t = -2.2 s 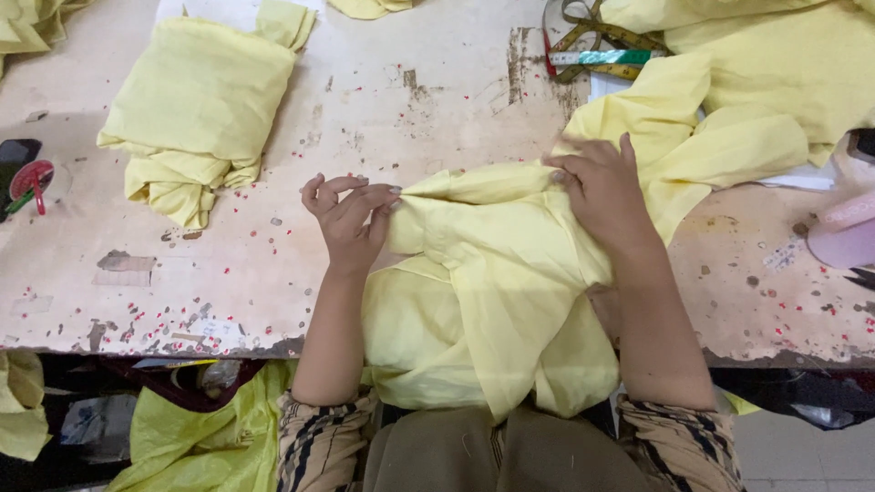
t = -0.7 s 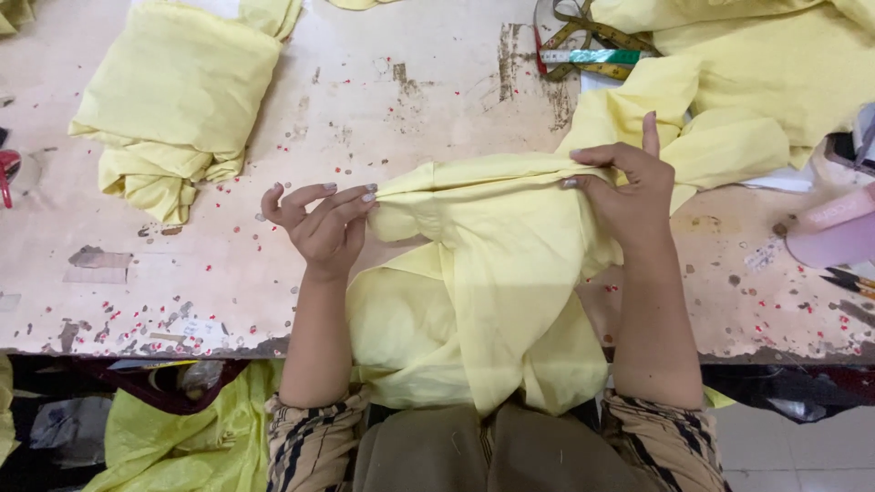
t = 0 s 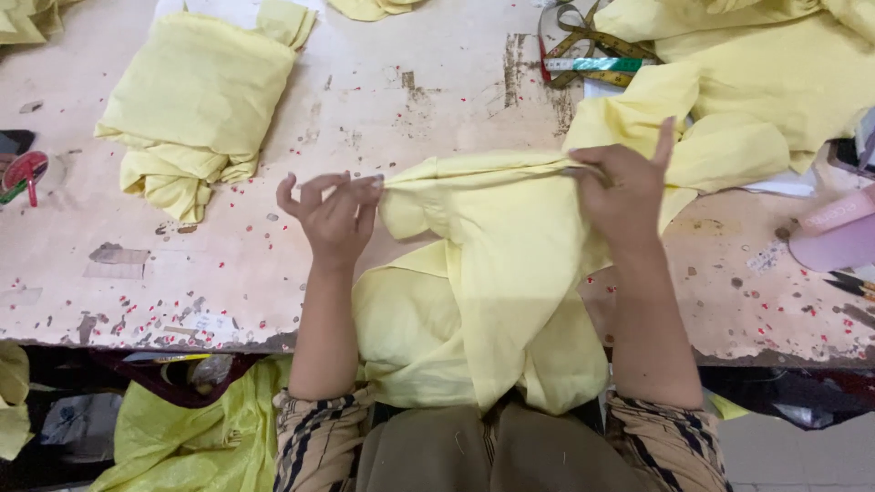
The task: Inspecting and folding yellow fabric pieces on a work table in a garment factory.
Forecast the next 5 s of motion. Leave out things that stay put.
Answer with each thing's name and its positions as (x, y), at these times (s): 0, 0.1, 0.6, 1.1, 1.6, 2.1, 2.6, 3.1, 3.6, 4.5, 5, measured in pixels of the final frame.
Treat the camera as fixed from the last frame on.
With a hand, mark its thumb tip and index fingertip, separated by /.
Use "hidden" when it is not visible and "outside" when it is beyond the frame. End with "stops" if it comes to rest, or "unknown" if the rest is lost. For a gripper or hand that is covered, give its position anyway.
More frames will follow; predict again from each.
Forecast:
yellow long-sleeved shirt: (499, 260) (494, 267) (486, 254) (332, 304) (299, 269) (367, 260) (400, 252) (397, 254) (397, 257) (392, 258) (388, 254)
left hand: (380, 181)/(376, 190) (386, 188)/(380, 181) (381, 169)/(383, 161) (175, 223)/(173, 210) (313, 376)/(328, 342) (282, 165)/(281, 159) (319, 181)/(319, 175) (318, 184)/(319, 180) (317, 184)/(322, 178) (300, 194)/(302, 189) (303, 197)/(308, 185)
right hand: (562, 165)/(569, 160) (534, 176)/(539, 175) (533, 191)/(550, 157) (480, 223)/(489, 155) (378, 268)/(340, 244) (663, 183)/(687, 141) (685, 157)/(697, 146) (613, 238)/(616, 222) (612, 273)/(625, 246) (704, 175)/(702, 145) (689, 115)/(658, 93)

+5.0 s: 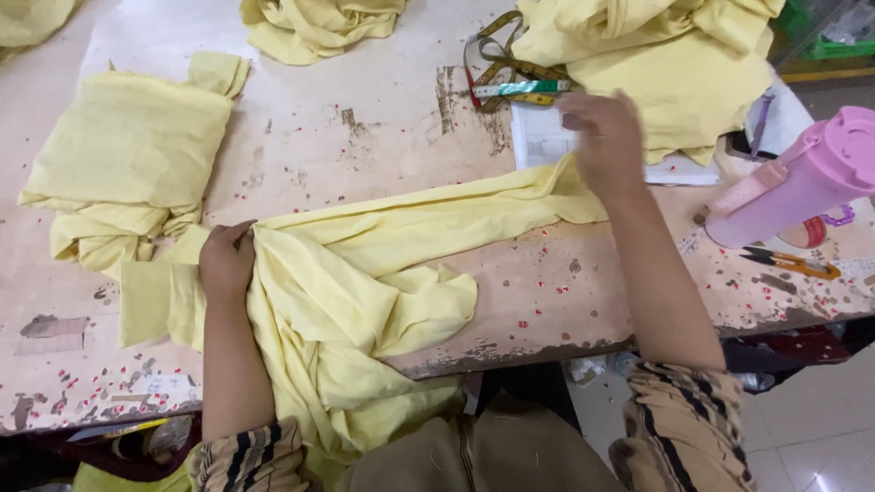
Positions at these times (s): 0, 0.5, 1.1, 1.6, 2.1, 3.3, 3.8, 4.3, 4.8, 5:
yellow long-sleeved shirt: (342, 280) (335, 282) (335, 286) (313, 288) (326, 286) stops
right hand: (588, 120)/(560, 104) (581, 167)/(592, 138) (527, 209)/(542, 175) (633, 214)/(638, 203) (506, 260)/(494, 247) (574, 214)/(569, 202) (625, 181)/(622, 178) (623, 168)/(609, 160) (618, 171)/(619, 183) (641, 167)/(651, 149)

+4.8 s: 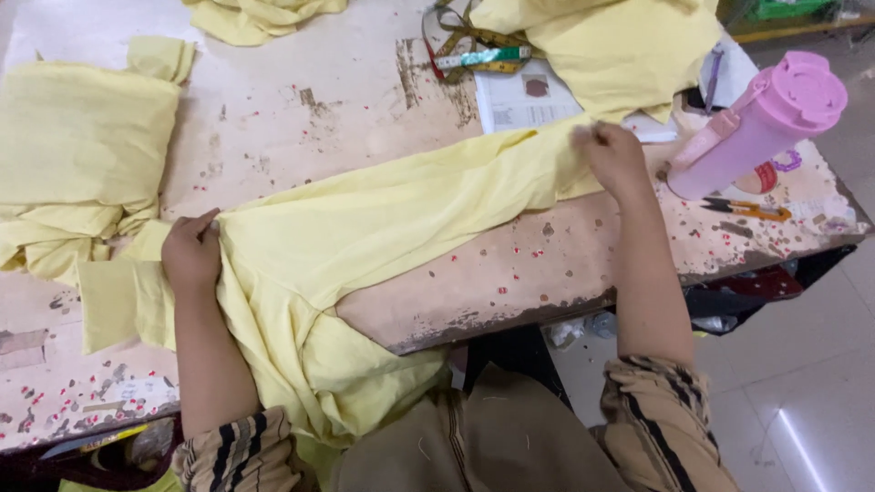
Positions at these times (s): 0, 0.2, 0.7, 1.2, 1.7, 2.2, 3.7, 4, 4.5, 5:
yellow long-sleeved shirt: (308, 273) (301, 272) (306, 269) (301, 273) (306, 275) (312, 267) (360, 263) (347, 269) (345, 266) (327, 283)
left hand: (213, 224)/(215, 211) (208, 225)/(212, 209) (207, 225)/(210, 208) (210, 222)/(212, 207) (215, 223)/(215, 207) (206, 219)/(204, 206) (286, 197)/(287, 191) (277, 195)/(280, 188) (280, 196)/(281, 187) (283, 200)/(281, 189)
right hand: (586, 129)/(587, 142) (608, 121)/(617, 102) (583, 181)/(583, 187) (580, 68)/(580, 81) (569, 141)/(577, 137) (567, 120)/(575, 118) (418, 217)/(413, 157) (410, 347)/(379, 302) (430, 187)/(420, 176) (431, 219)/(426, 189)

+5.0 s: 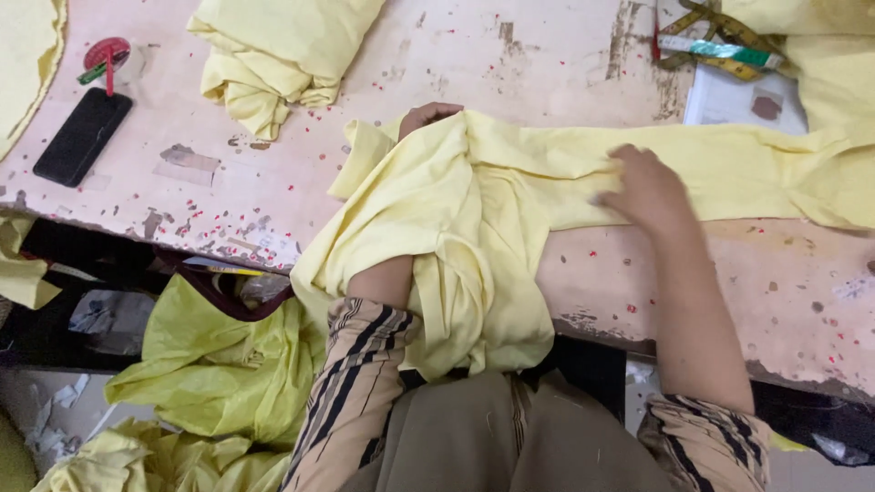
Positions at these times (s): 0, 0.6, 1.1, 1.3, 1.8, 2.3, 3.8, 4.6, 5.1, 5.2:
yellow long-sleeved shirt: (465, 219) (445, 207) (449, 222) (459, 228) (466, 224) (467, 229) (483, 273) (475, 211) (506, 217) (524, 220)
left hand: (461, 123)/(464, 112) (447, 103)/(448, 90) (447, 117)/(448, 104) (447, 115)/(447, 101) (448, 119)/(449, 105) (445, 113)/(445, 98) (487, 131)/(485, 127) (415, 146)/(427, 128) (501, 253)/(501, 205) (513, 246)/(512, 200)
right hand: (596, 200)/(605, 167) (451, 267)/(445, 256) (510, 220)/(509, 211) (571, 189)/(576, 179) (551, 296)/(550, 272) (545, 169)/(546, 171) (397, 249)/(390, 233) (671, 247)/(670, 227) (792, 141)/(824, 154) (762, 106)/(794, 105)

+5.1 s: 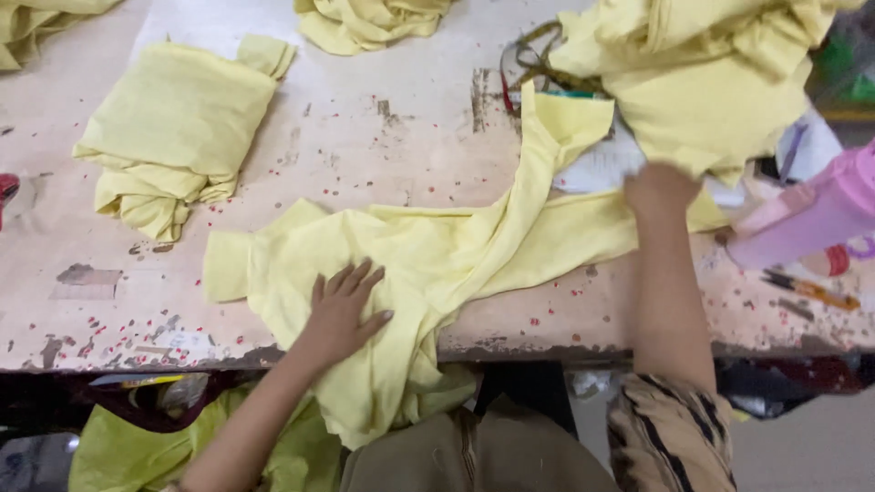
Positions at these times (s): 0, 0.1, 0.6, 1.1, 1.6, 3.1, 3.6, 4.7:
yellow long-sleeved shirt: (396, 280) (412, 280) (443, 279) (424, 286) (421, 273) (429, 276) (423, 274) (420, 270)
left hand: (390, 317)/(383, 272) (402, 307)/(395, 265) (431, 242)/(442, 221) (418, 238)/(411, 194) (421, 241)/(414, 235) (437, 243)/(431, 234) (413, 224)/(426, 216) (434, 153)/(409, 146)
right hand: (616, 171)/(644, 177) (582, 149)/(605, 144) (569, 149)/(568, 128) (465, 233)/(467, 222) (492, 238)/(487, 228) (561, 171)/(555, 161) (443, 247)/(451, 231) (445, 265)/(443, 253)

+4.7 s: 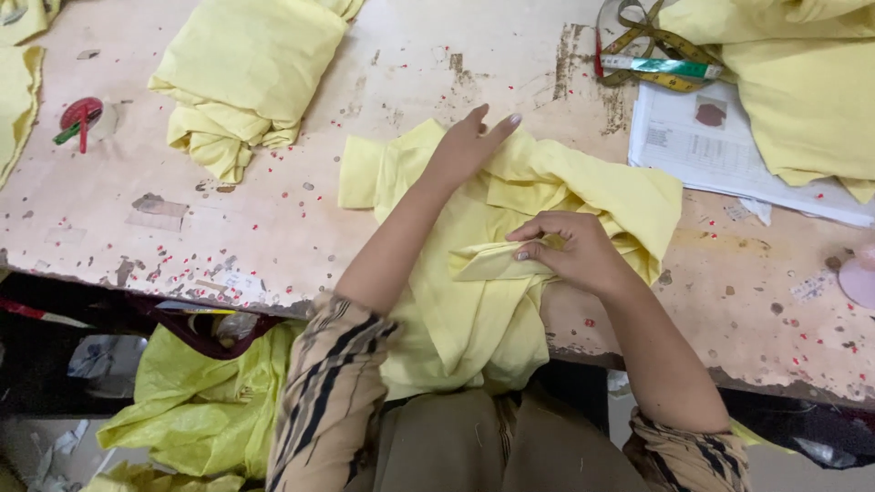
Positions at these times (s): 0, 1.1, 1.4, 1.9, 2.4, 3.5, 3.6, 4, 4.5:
yellow long-sleeved shirt: (485, 253) (506, 263) (501, 259) (501, 262) (502, 262) (510, 264) (501, 269) (493, 261) (495, 257)
left hand: (518, 120)/(488, 108) (500, 235)/(513, 224) (477, 229)/(496, 210) (500, 232)/(506, 219) (481, 244)/(492, 229) (529, 254)/(514, 222) (527, 252)/(516, 245) (499, 286)/(497, 297) (489, 313)/(492, 340)
right hand: (514, 252)/(514, 238) (537, 238)/(538, 213) (530, 240)/(531, 225) (531, 243)/(532, 215) (539, 258)/(541, 214) (594, 264)/(594, 265) (592, 271)/(591, 271) (584, 305)/(596, 269) (586, 337)/(593, 369)

